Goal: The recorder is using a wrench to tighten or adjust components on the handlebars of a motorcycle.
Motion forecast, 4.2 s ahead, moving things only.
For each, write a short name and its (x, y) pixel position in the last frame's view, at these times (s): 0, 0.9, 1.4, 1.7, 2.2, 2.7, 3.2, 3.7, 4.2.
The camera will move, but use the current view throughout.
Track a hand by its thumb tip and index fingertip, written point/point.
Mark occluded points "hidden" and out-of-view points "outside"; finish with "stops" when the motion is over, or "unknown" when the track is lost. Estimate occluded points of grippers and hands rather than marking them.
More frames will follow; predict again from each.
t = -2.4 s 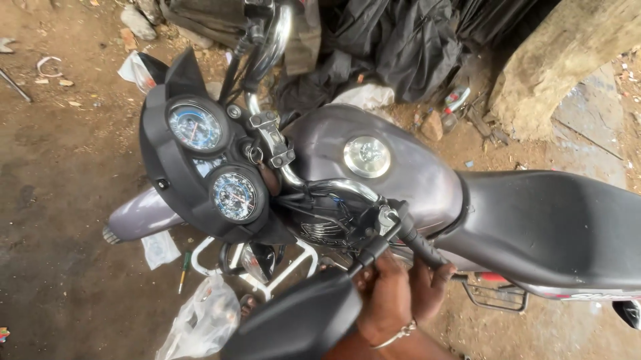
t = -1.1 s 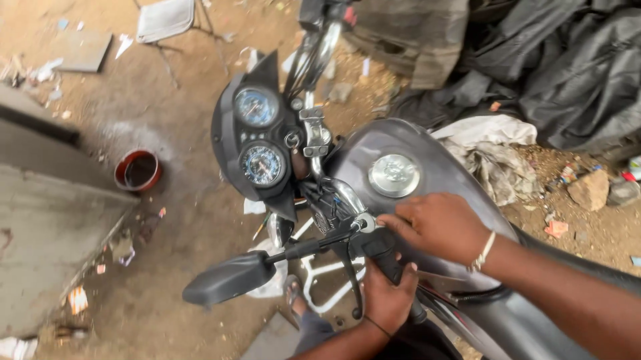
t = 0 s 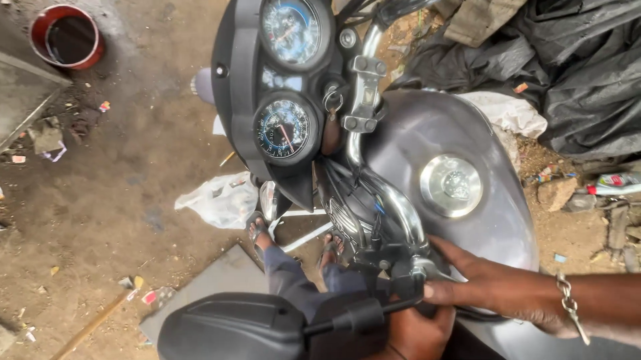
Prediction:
silver open-ended wrench: (437, 273) (432, 275) (444, 269) (463, 282) (489, 290) (504, 315) (496, 306) (497, 310) (479, 289)
left hand: (447, 292)/(433, 270) (435, 278)/(411, 256) (463, 288)/(443, 270) (465, 291)/(436, 275) (436, 322)/(418, 302) (473, 324)/(437, 293) (464, 315)/(439, 280) (468, 312)/(442, 279) (466, 311)/(440, 294)
right hand: (421, 289)/(428, 248) (416, 282)/(406, 247) (436, 296)/(423, 263) (472, 315)/(475, 312) (515, 322)/(492, 310) (536, 329)/(520, 304) (528, 321)/(512, 296) (528, 330)/(512, 299) (496, 305)/(498, 301)

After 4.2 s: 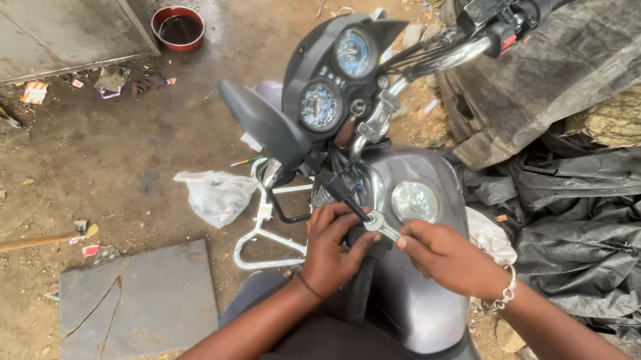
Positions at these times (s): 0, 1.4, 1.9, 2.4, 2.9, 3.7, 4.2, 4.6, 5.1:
silver open-ended wrench: (391, 233) hidden hidden (391, 237) (428, 258) (457, 301) (485, 281) (477, 315) (465, 319)
black rear-view mirror with stem: (264, 124) (264, 124) (264, 124) (264, 124) (297, 113) (396, 351) (490, 332) (384, 339) (387, 343)

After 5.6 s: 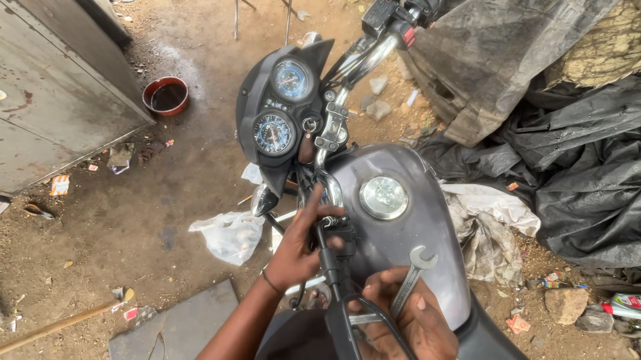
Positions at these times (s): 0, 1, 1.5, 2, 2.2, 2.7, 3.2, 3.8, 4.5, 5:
silver open-ended wrench: (409, 283) (409, 280) (411, 278) (410, 279) (406, 278) (402, 268) (403, 270) (405, 272) (418, 292) (406, 310)
black rear-view mirror with stem: (369, 330) (369, 322) (371, 322) (380, 328) (385, 332) (375, 347) (384, 345) (385, 342) (196, 200) (401, 307)
left hand: (337, 236)/(325, 192) (315, 227)/(313, 207) (312, 218)/(304, 192) (315, 229)/(309, 204) (323, 232)/(320, 207) (319, 226)/(318, 201) (306, 234)/(300, 211) (298, 231)/(295, 211) (279, 189)/(284, 200) (346, 267)/(336, 249)
right hand: (421, 293)/(387, 277) (416, 289)/(387, 275) (418, 287)/(389, 274) (412, 285)/(388, 275) (409, 283)/(385, 273) (449, 258)/(387, 245) (433, 254)/(387, 246) (427, 257)/(388, 250) (434, 274)/(407, 269) (409, 295)/(390, 291)

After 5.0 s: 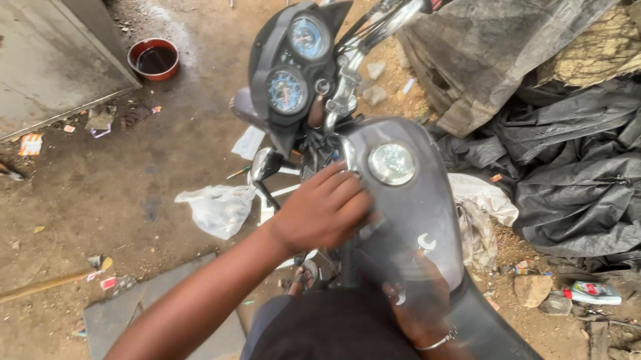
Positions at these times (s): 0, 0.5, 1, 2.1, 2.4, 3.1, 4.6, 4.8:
silver open-ended wrench: (416, 265) (419, 277) (398, 268) (393, 262) (386, 260) (383, 256) (385, 264) (388, 264)
black rear-view mirror with stem: (401, 275) (234, 257) (492, 195) (226, 228) (469, 97) (417, 49) (342, 271) (343, 271)
left hand: (372, 210)/(364, 192) (293, 186)/(298, 190) (370, 187)/(369, 174) (307, 174)/(316, 166) (374, 169)/(363, 154) (406, 131)/(378, 122) (340, 181)/(330, 152) (350, 173)/(339, 159)
right hand: (420, 251)/(401, 248) (423, 258)/(410, 255) (396, 248)/(386, 246) (383, 255)/(376, 253) (378, 258)/(370, 258) (373, 258)/(365, 257) (374, 277)/(364, 268) (378, 275)/(366, 269)

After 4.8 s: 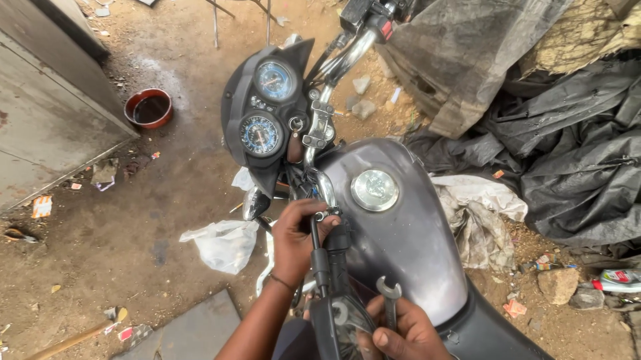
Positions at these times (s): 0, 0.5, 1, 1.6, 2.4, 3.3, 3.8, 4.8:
silver open-ended wrench: (391, 312) (388, 312) (387, 313) (386, 313) (358, 272) (323, 258) (323, 247) (340, 245)
black rear-view mirror with stem: (344, 328) (346, 333) (345, 335) (345, 334) (354, 334) (361, 318) (351, 327) (324, 352)
left hand: (338, 220)/(325, 206) (341, 229)/(320, 198) (337, 235)/(316, 221) (329, 227)/(317, 216) (324, 230)/(320, 215) (336, 306)/(336, 276) unknown
right hand: (381, 328)/(370, 319) (377, 327)/(369, 322) (376, 328)/(368, 322) (377, 329)/(369, 326) (355, 269)/(337, 274) (319, 240)/(309, 245) (332, 259)/(322, 264) (354, 243)/(356, 240)

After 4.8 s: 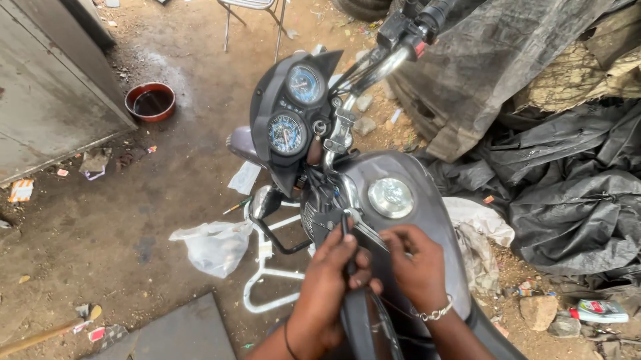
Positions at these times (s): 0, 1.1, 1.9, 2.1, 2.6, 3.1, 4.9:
silver open-ended wrench: (373, 236) (372, 244) (379, 252) (375, 248) (364, 252) (374, 258) (403, 237)
black rear-view mirror with stem: (369, 325) (361, 336) (371, 359) (379, 354) (380, 359) (363, 351) (377, 351)
left hand: (349, 237)/(358, 225) (342, 229)/(350, 211) (349, 243)/(347, 216) (348, 278)/(370, 255) (364, 334)/(381, 323) (337, 313)/(332, 301) unknown
right hand: (387, 234)/(387, 233) (400, 239)/(384, 238) (429, 247)/(404, 240) (455, 256)/(420, 246) (451, 256)/(421, 254) (476, 288)/(445, 264) (429, 261)/(419, 248)

